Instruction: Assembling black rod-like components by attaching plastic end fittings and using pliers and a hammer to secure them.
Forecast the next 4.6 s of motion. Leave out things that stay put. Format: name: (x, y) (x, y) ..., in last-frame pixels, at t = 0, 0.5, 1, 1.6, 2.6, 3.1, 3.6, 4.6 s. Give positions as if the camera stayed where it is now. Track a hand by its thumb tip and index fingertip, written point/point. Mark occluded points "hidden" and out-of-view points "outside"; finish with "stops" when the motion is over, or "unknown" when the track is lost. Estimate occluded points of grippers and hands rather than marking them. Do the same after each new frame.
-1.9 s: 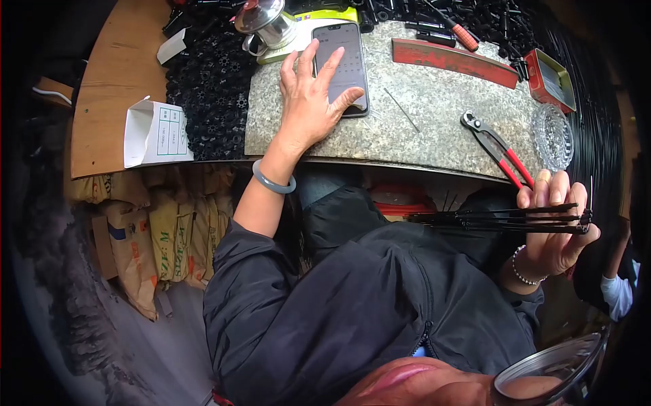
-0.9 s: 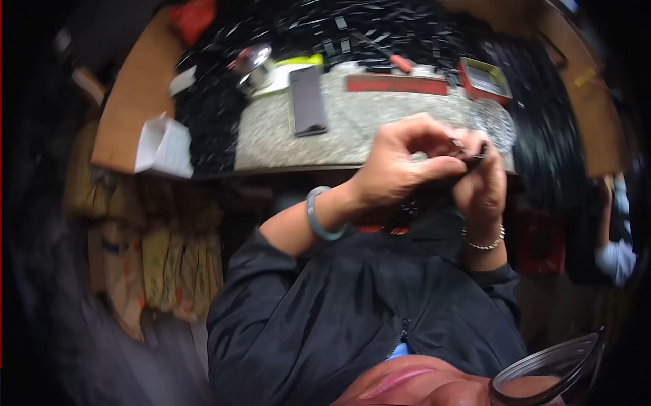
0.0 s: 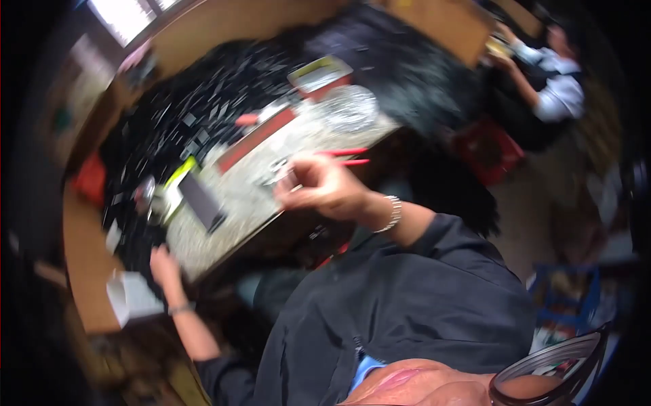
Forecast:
bundle of black umbrella ribs: (303, 211) (305, 211) (292, 227) (294, 226) (307, 233) (286, 206) (288, 204) (294, 200)
black plastic end fitting: hidden hidden (218, 163) (257, 170) (299, 187) (295, 191) (297, 187) hidden
left hand: (165, 255)/(164, 249) (159, 252)/(156, 244) (211, 171)/(212, 146) (240, 183)/(248, 158) (297, 206)/(289, 182) (295, 207)/(286, 190) (299, 203)/(288, 185) unknown
right hand: (283, 204)/(290, 194) (273, 206)/(274, 198) (281, 206)/(277, 200) (277, 205)/(279, 203) (309, 209)/(299, 198) (309, 217)/(296, 206) stops

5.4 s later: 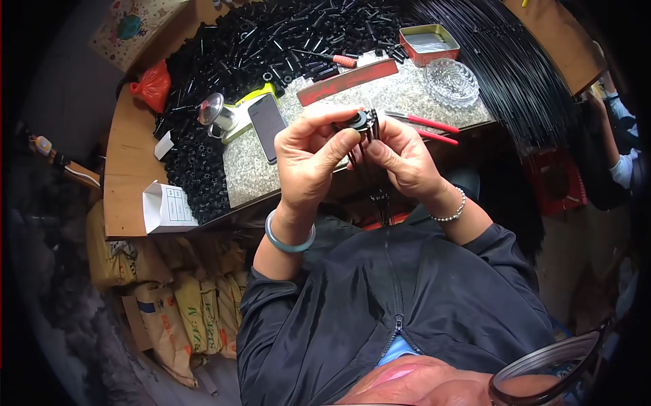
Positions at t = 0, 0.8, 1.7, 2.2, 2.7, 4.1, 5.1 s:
bundle of black umbrella ribs: (374, 173) (375, 179) (377, 175) (372, 183) (350, 147) (325, 171) (332, 143)
black plastic end fitting: (357, 120) (361, 127) (352, 118) (345, 134) (335, 127) (290, 154) (326, 131)
red-handled pliers: (419, 125) (419, 125) (419, 125) (419, 125) (419, 125) (397, 121) (403, 139)
left hand: (353, 141)/(350, 111) (354, 145)/(352, 116) (362, 143)/(347, 88) (358, 147)/(355, 119) (361, 140)/(333, 72) (314, 129)/(336, 132) (340, 111)/(352, 106)
right hand: (370, 145)/(362, 147) (380, 140)/(357, 140) (360, 150)/(362, 149) (369, 156)/(362, 143) (355, 161)/(347, 175) (407, 136)/(413, 128) (445, 159)/(444, 136)

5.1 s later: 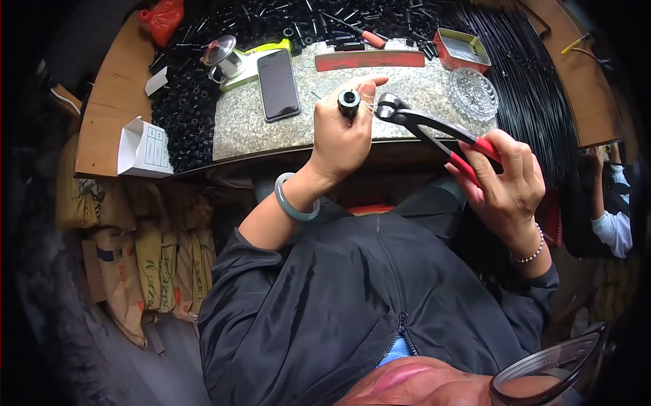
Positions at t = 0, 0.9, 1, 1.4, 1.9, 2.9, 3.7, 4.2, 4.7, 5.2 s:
bundle of black umbrella ribs: (352, 114) (359, 141) (361, 141) (363, 138) (359, 135) (364, 147) (387, 156) (385, 155) (373, 146) (371, 151)
black plastic end fitting: (349, 99) (358, 122) (361, 121) (366, 121) (364, 120) (376, 134) (393, 143) (390, 142) (357, 107) (359, 102)
red-handled pliers: (432, 132) (414, 174) (424, 153) (420, 161) (416, 159) (451, 128) (408, 223) (406, 221) (423, 76) (433, 145)
left hand: (372, 83)/(383, 83) (393, 106)/(402, 102) (393, 106)/(401, 101) (393, 107)/(403, 102) (389, 103)/(400, 96) (402, 117)/(412, 115) (425, 131)/(429, 119) (425, 129)/(429, 119) (390, 94)/(403, 102) (390, 86)/(405, 82)
right hand: (461, 164)/(470, 143) (435, 246)/(420, 201) (443, 190)/(444, 157) (436, 198)/(424, 150) (420, 179)/(429, 200) (460, 108)/(466, 104) (404, 158)/(419, 148) (401, 155)/(419, 147) (426, 132)/(412, 106) (456, 177)/(444, 171)

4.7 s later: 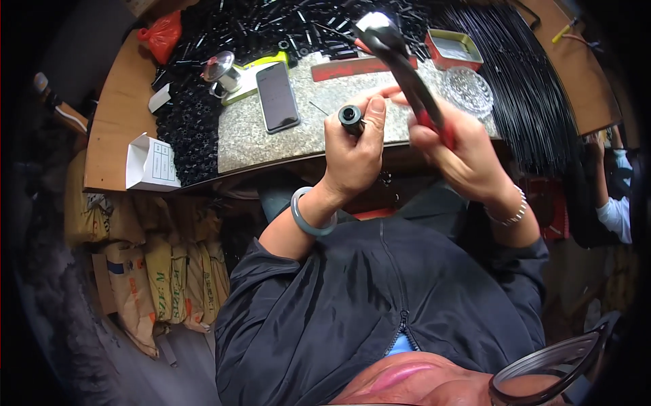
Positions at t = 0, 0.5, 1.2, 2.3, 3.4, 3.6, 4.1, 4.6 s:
bundle of black umbrella ribs: (370, 152) (369, 157) (367, 161) (346, 173) (289, 270) (285, 254) hidden hidden
black plastic end fitting: (350, 116) (352, 111) (347, 104) (313, 117) hidden hidden hidden hidden
red-handled pliers: (409, 81) (424, 146) (422, 135) (425, 121) stops
left hand: (380, 101)/(393, 107) (379, 93)/(394, 88) (375, 87)/(392, 89) (381, 203)/(382, 191) (310, 307)/(291, 298) (299, 293)/(281, 282) (303, 283)/(308, 278) (288, 260)/(285, 255)
right hand: (416, 134)/(402, 111) (448, 176)/(438, 171) (441, 159)/(449, 171) (422, 181)/(428, 171) (367, 217)/(365, 211) (369, 215)/(367, 209) (492, 133)/(497, 131) (546, 90)/(549, 90)

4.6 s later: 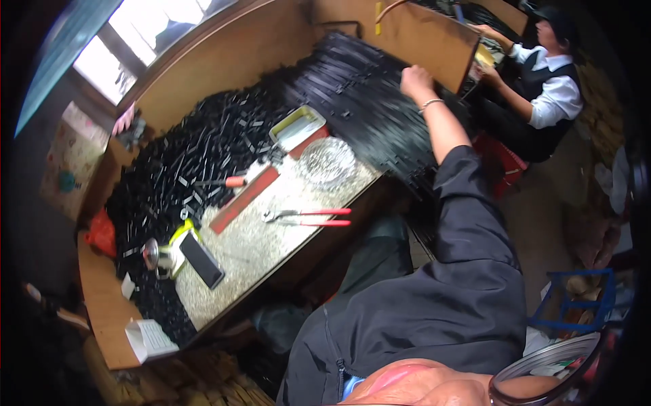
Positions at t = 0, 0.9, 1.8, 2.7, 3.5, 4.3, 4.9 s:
bundle of black umbrella ribs: hidden (387, 52) (236, 186) (227, 259) (250, 230) (281, 230) (266, 246)
left hand: (287, 369)/(285, 365) (288, 325)/(281, 316) (247, 176)/(222, 155) (202, 233)/(204, 200) (237, 211)/(234, 177) (243, 217)/(249, 208) (291, 262)/(290, 243)
right hand: (405, 80)/(408, 77) (416, 64)/(426, 65) (293, 233)/(280, 216) (386, 116)/(392, 110) (355, 225)/(333, 212) (335, 275)/(334, 281) (317, 265)/(315, 259)

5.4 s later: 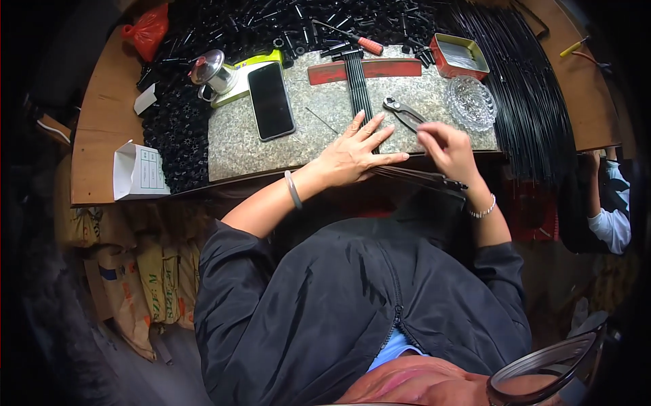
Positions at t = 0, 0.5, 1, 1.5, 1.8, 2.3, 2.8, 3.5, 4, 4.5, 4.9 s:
bundle of black umbrella ribs: (362, 120) (363, 118) (364, 117) (364, 117) (364, 117) (368, 118) (369, 116) (370, 113) (362, 113) (358, 107) (365, 116)
right hand: (420, 137)/(420, 131) (451, 59)/(451, 55) (432, 36)/(433, 33) (371, 60)/(372, 57) (374, 59)/(375, 57) (373, 60)/(378, 60) (371, 60)/(371, 59) (367, 56)/(359, 46) (440, 59)/(441, 55) (443, 52)/(442, 51) (383, 50)/(386, 52)

